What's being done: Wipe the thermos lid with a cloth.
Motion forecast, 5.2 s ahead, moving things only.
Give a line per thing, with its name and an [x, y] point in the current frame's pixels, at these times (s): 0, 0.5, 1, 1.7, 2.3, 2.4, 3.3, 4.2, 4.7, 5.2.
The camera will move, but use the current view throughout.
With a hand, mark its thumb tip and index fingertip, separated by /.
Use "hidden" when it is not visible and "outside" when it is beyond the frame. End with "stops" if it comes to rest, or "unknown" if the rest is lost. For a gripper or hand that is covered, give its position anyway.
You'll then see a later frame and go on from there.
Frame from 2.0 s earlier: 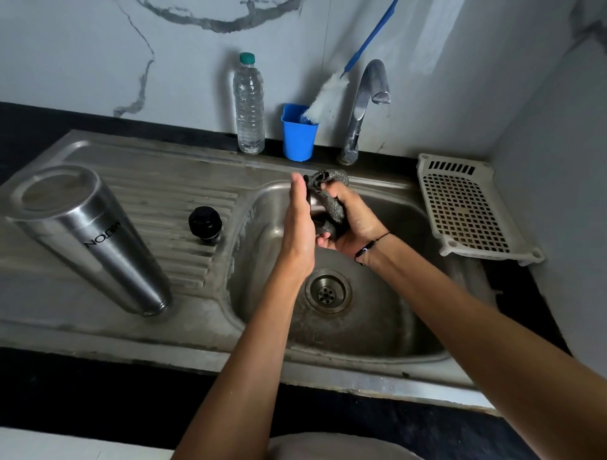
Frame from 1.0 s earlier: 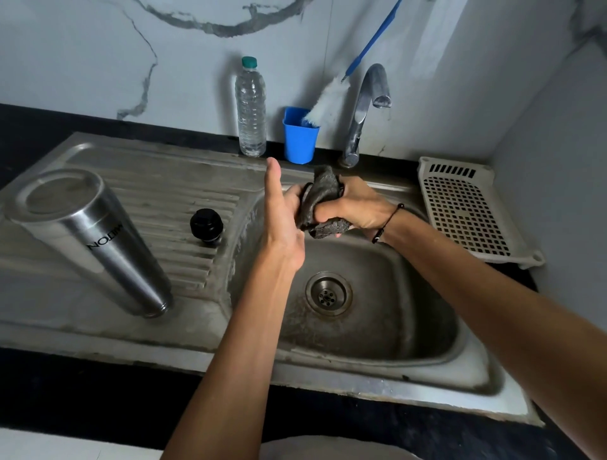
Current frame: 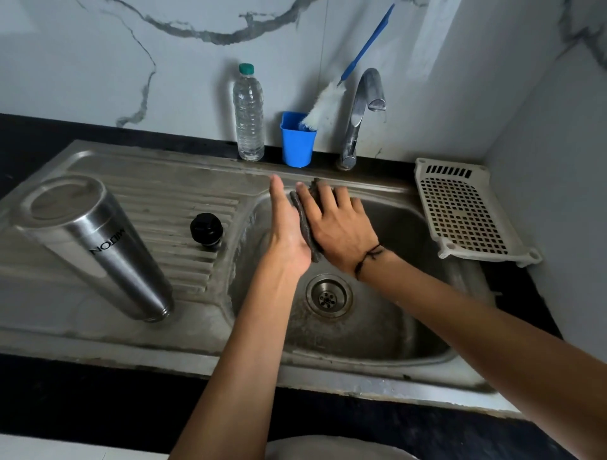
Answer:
steel thermos cup lid: hidden hidden hidden hidden [317, 226] [302, 211] [246, 200] [218, 193] [222, 188] [222, 188]
black thermos stopper: [206, 229] [206, 229] [206, 229] [206, 229] [206, 229] [206, 229] [206, 229] [203, 220] [255, 218] [292, 229]
dark grey cloth: [306, 218] [323, 202] [307, 226] [308, 236] [328, 211] [325, 206] [265, 203] [223, 183] [300, 190] [302, 240]
left hand: [275, 172]/[325, 190] [269, 161]/[326, 183] [292, 165]/[331, 195] [286, 174]/[318, 197] [294, 191]/[327, 193] [325, 197]/[335, 208] [223, 186]/[255, 191] [228, 227]/[205, 207] [262, 200]/[259, 218] [293, 200]/[298, 236]
right hand: [312, 223]/[306, 184] [314, 217]/[304, 204] [306, 250]/[293, 184] [310, 253]/[307, 191] [312, 209]/[303, 214] [308, 197]/[303, 211] [254, 225]/[249, 185] [219, 191]/[213, 168] [290, 190]/[290, 174] [289, 237]/[300, 213]

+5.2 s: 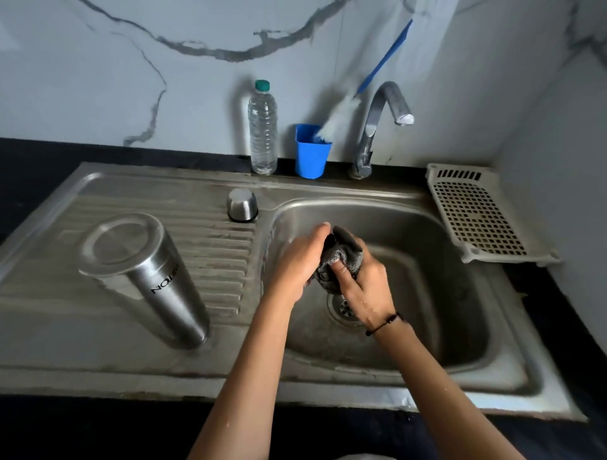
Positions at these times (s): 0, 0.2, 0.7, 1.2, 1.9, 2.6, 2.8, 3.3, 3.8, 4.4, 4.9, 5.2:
black thermos stopper: [328, 247] [328, 244] [328, 239] [336, 246] [315, 250] [315, 243] [324, 250] [319, 244] [330, 234] [323, 250] [330, 261] [327, 262]
dark grey cloth: [340, 258] [346, 249] [353, 241] [349, 242] [338, 253] [332, 238] [336, 246] [340, 240] [349, 245] [348, 228] [335, 249] [331, 241]
left hand: [326, 218]/[332, 252] [323, 214]/[333, 244] [319, 201]/[335, 247] [317, 212]/[329, 237] [295, 225]/[314, 237] [300, 216]/[320, 228] [307, 218]/[321, 233] [290, 204]/[322, 245] [343, 224]/[325, 226] [320, 232]/[330, 242] [318, 221]/[329, 226] [316, 216]/[325, 230]
right hand: [331, 257]/[333, 230] [347, 234]/[345, 238] [350, 219]/[344, 232] [343, 233]/[336, 248] [338, 230]/[322, 251] [331, 207]/[331, 223] [333, 220]/[335, 232] [339, 208]/[340, 223] [340, 221]/[332, 241] [339, 204]/[339, 219] [323, 287]/[323, 232] [309, 266]/[324, 246]

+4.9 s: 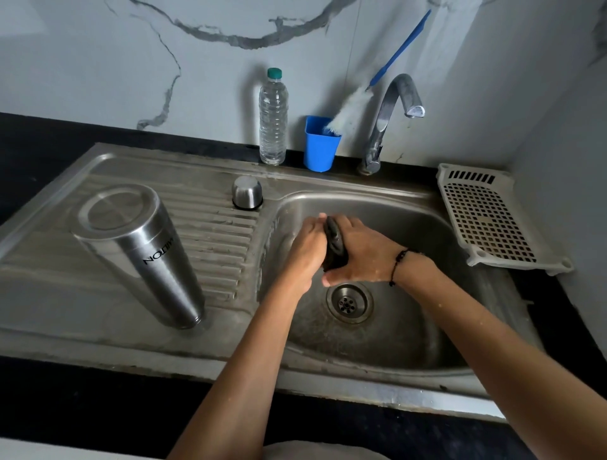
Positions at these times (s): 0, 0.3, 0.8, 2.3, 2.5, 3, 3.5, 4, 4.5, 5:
black thermos stopper: [329, 251] [326, 252] [319, 254] hidden [323, 242] [308, 241] [307, 238] stops
dark grey cloth: [335, 240] [331, 230] [339, 247] [337, 234] [349, 244] [328, 227] [331, 231] [324, 243] [327, 233] [319, 235]
left hand: [319, 210]/[331, 216] [318, 205]/[326, 220] [312, 212]/[310, 237] [323, 212]/[325, 242] [332, 202]/[328, 232] [314, 209]/[322, 230] [313, 212]/[328, 223] [310, 221]/[338, 223] [290, 222]/[313, 221] [302, 221]/[318, 225]
right hand: [319, 277]/[324, 222] [306, 255]/[324, 235] [317, 278]/[320, 265] [318, 261]/[334, 246] [320, 260]/[326, 257] [308, 254]/[323, 196] [316, 266]/[321, 262] [302, 248]/[303, 198] [327, 194]/[317, 217] [315, 202]/[320, 230]

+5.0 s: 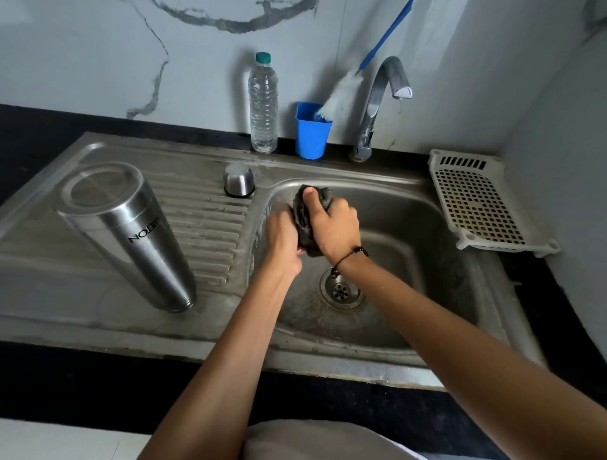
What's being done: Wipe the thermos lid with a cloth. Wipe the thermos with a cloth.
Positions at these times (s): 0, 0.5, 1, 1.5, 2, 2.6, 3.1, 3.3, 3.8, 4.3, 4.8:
black thermos stopper: [297, 218] [302, 217] [307, 217] [312, 217] [317, 217] [324, 204] [273, 209] [250, 217] [213, 207] stops
dark grey cloth: [309, 218] [324, 210] [326, 224] [325, 222] [337, 212] [342, 213] [300, 215] [270, 211] [223, 202] [235, 196] [222, 243]
left hand: [292, 206]/[308, 209] [279, 179]/[324, 204] [297, 186]/[314, 204] [303, 198]/[324, 207] [302, 190]/[318, 208] [311, 204]/[319, 203] [278, 225]/[268, 204] [255, 236]/[245, 204] [230, 238]/[210, 205] [223, 238]/[220, 214] [223, 282]/[184, 311]
right hand: [304, 185]/[311, 214] [304, 206]/[314, 186] [320, 193]/[318, 216] [312, 195]/[317, 209] [328, 184]/[333, 199] [342, 197]/[323, 212] [277, 205]/[285, 212] [250, 211]/[262, 201] [214, 217]/[219, 198] [218, 205]/[221, 180] [211, 254]/[190, 206]

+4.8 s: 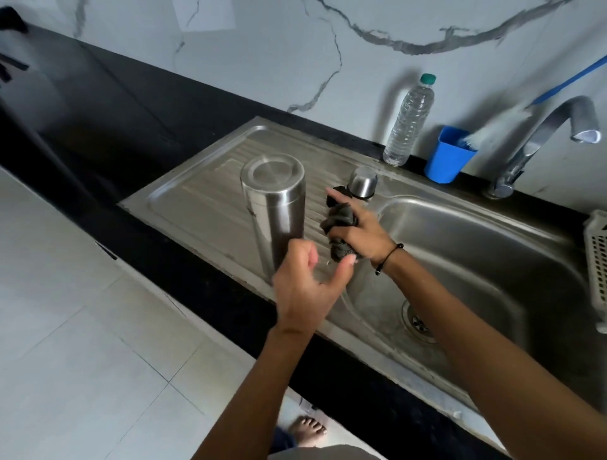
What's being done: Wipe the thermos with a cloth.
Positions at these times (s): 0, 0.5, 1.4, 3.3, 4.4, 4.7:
steel thermos body: [276, 214] [288, 212] [444, 258] [446, 247] [442, 255] [441, 258]
dark grey cloth: [340, 229] [324, 252] [541, 231] [524, 199] [442, 242] [513, 209]
left hand: [350, 255]/[315, 265] [309, 240]/[271, 202] [436, 215]/[464, 244] [462, 212]/[492, 244] unknown
right hand: [329, 234]/[327, 190] [310, 259]/[298, 211] [515, 231]/[554, 208] [529, 188]/[515, 192] [454, 224]/[434, 232] [516, 195]/[498, 202]

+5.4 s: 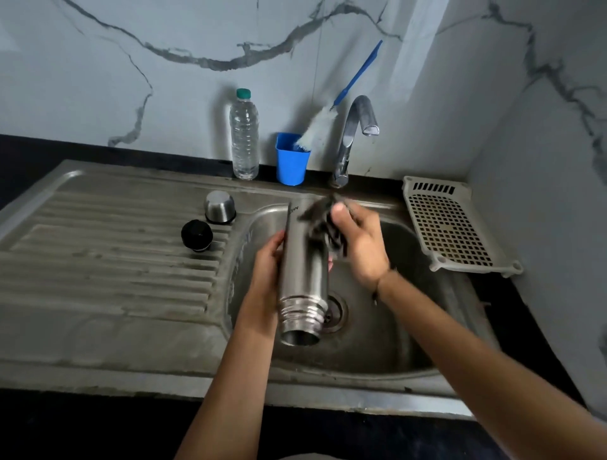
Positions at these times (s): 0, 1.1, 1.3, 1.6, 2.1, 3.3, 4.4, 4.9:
steel thermos body: [304, 268] [302, 271] [301, 265] [318, 271] [293, 252] [326, 231] [286, 244] [293, 235]
dark grey cloth: [327, 225] [302, 231] [316, 304] [336, 206] [347, 268] [333, 206] [296, 256] [358, 255]
left hand: [291, 230]/[322, 240] [287, 229]/[319, 235] [289, 239]/[322, 250] [311, 235]/[338, 256] [273, 221]/[296, 228] [337, 259]/[308, 220] [279, 219]/[283, 221] [279, 220]/[272, 223]
right hand: [325, 207]/[315, 215] [302, 224]/[291, 218] [310, 281]/[288, 278] [335, 196]/[320, 191] [342, 250]/[319, 242] [314, 174]/[313, 199] [285, 244]/[294, 207] [360, 238]/[359, 239]

